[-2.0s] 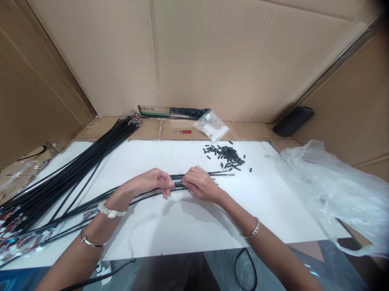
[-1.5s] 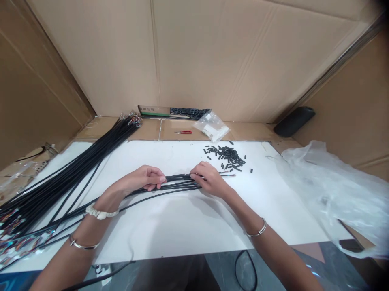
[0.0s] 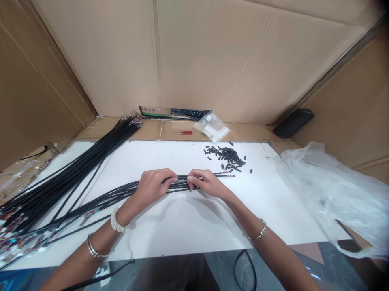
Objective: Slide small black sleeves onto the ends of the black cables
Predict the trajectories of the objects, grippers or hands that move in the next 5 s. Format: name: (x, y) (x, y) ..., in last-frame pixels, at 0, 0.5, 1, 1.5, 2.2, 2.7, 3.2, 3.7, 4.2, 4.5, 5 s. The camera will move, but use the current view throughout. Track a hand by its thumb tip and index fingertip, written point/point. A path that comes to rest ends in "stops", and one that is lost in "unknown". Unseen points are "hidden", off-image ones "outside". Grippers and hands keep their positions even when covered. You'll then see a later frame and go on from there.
left hand: (175, 178)/(176, 180) (175, 179)/(177, 180) (175, 179)/(176, 181) (172, 182)/(177, 184) (176, 180)/(178, 181) (176, 183)/(179, 183) (176, 181)/(178, 182) (174, 184)/(179, 184) (174, 181)/(178, 182) (178, 178)/(179, 171) (183, 183)/(181, 185)
right hand: (189, 178)/(191, 186) (190, 177)/(191, 184) (192, 178)/(189, 179) (192, 180)/(190, 187) (190, 180)/(190, 182) (189, 182)/(191, 189) (191, 181)/(189, 182) (189, 183)/(191, 191) (191, 179)/(191, 188) (192, 174)/(194, 186) (190, 180)/(195, 193)

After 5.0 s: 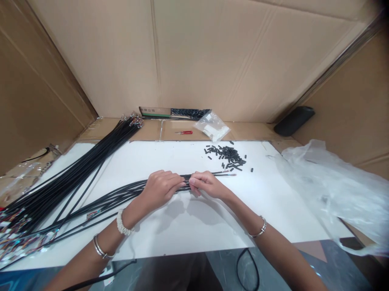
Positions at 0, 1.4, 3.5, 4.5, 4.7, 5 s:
black cable: (115, 190) (124, 184) hidden hidden hidden hidden
small bundle of black cables: (115, 198) (126, 194) (122, 194) (133, 193) stops
left hand: (183, 183)/(182, 185) (144, 182)/(140, 189) (92, 193)/(94, 186) (122, 203)/(120, 192) (125, 204)/(122, 192) (123, 177)/(118, 171)
right hand: (191, 180)/(196, 193) (227, 162)/(228, 170) (202, 187)/(198, 182) (188, 189)/(186, 183) (185, 189)/(183, 183) (183, 187)/(180, 179)

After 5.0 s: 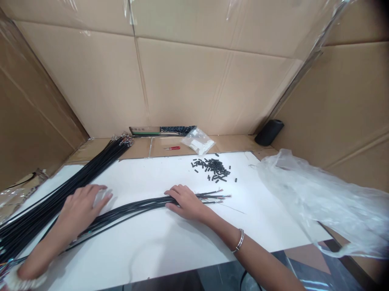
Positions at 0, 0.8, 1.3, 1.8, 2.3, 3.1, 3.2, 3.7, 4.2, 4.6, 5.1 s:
black cable: hidden hidden hidden hidden hidden hidden hidden hidden hidden (58, 179) (88, 210)
small black sleeve: hidden hidden hidden hidden hidden hidden hidden hidden (220, 164) (213, 162) (205, 166)
left hand: (110, 197)/(105, 191) (108, 153)/(103, 152) (149, 168)/(148, 162) (150, 175)/(150, 169) (157, 180)/(158, 175) (156, 181)/(158, 177) (145, 174)/(145, 169) (111, 170)/(106, 164) (102, 172)/(101, 167) (95, 159)/(92, 153) (157, 177)/(157, 175)
right hand: (169, 202)/(166, 195) (210, 162)/(206, 162) (211, 179)/(211, 176) (212, 174)/(212, 175) (215, 162)/(212, 164) (227, 166)/(223, 164) (225, 170)/(220, 168) (223, 173)/(221, 173) (222, 168)/(221, 167) (216, 162)/(213, 160) (205, 165)/(205, 168)

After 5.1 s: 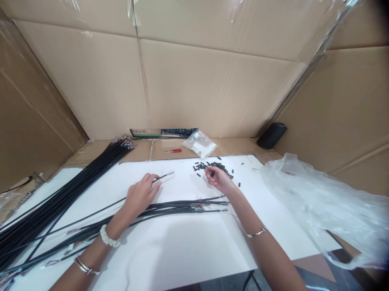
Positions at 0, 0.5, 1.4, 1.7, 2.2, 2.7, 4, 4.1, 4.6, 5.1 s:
black cable: (85, 217) (101, 216) (100, 220) (100, 220) (100, 217) (100, 219) (99, 223) stops
small black sleeve: (208, 170) hidden hidden hidden hidden hidden (183, 186) (182, 186) (181, 188) (182, 190)
left hand: (158, 182)/(158, 179) (176, 188)/(179, 185) (175, 191)/(183, 189) (179, 190)/(182, 190) (179, 191)/(181, 193) stops
right hand: (208, 169)/(208, 172) (191, 177)/(190, 191) (186, 186)/(188, 196) (184, 187)/(186, 194) (185, 187)/(185, 196) (189, 188)/(184, 190) (186, 185)/(183, 187) (186, 186)/(182, 188) (185, 188)/(181, 191) (185, 189)/(183, 191)

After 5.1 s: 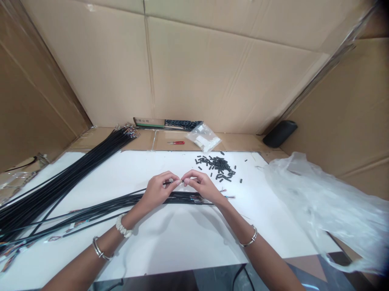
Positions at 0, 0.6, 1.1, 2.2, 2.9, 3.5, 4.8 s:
small black sleeve: (183, 180) (183, 183) (181, 182) (181, 179) (181, 180) (178, 182) (172, 187)
left hand: (179, 181)/(179, 184) (180, 183)/(181, 186) (179, 181)/(179, 185) (172, 182)/(178, 182) (172, 182)/(176, 182) (175, 183)/(177, 185) (170, 188)/(169, 194)
right hand: (186, 180)/(183, 182) (185, 182)/(184, 183) (184, 182)/(183, 182) (184, 180)/(184, 180) (183, 181)/(183, 181) (183, 183)/(180, 184) (176, 186)/(175, 189)

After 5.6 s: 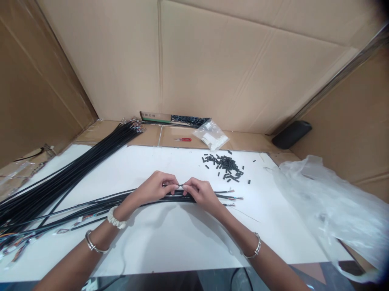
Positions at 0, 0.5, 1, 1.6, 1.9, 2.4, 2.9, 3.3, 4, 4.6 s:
black cable: (97, 199) (101, 194) (99, 196) (102, 191) (103, 197) (103, 198) (100, 198) (103, 194) (102, 193) (104, 198)
left hand: (178, 187)/(178, 193) (176, 186)/(177, 191) (179, 185)/(177, 197) (177, 188)/(179, 193) (174, 189)/(177, 195) (174, 190)/(178, 195) (176, 188)/(178, 193) (176, 186)/(179, 188) (182, 186)/(184, 186) (181, 184)/(182, 190)
right hand: (185, 186)/(185, 193) (186, 184)/(187, 192) (186, 186)/(187, 192) (186, 187)/(188, 194) (187, 185)/(188, 195) (187, 185)/(189, 197) (187, 187)/(185, 191) (191, 181)/(192, 191) stops

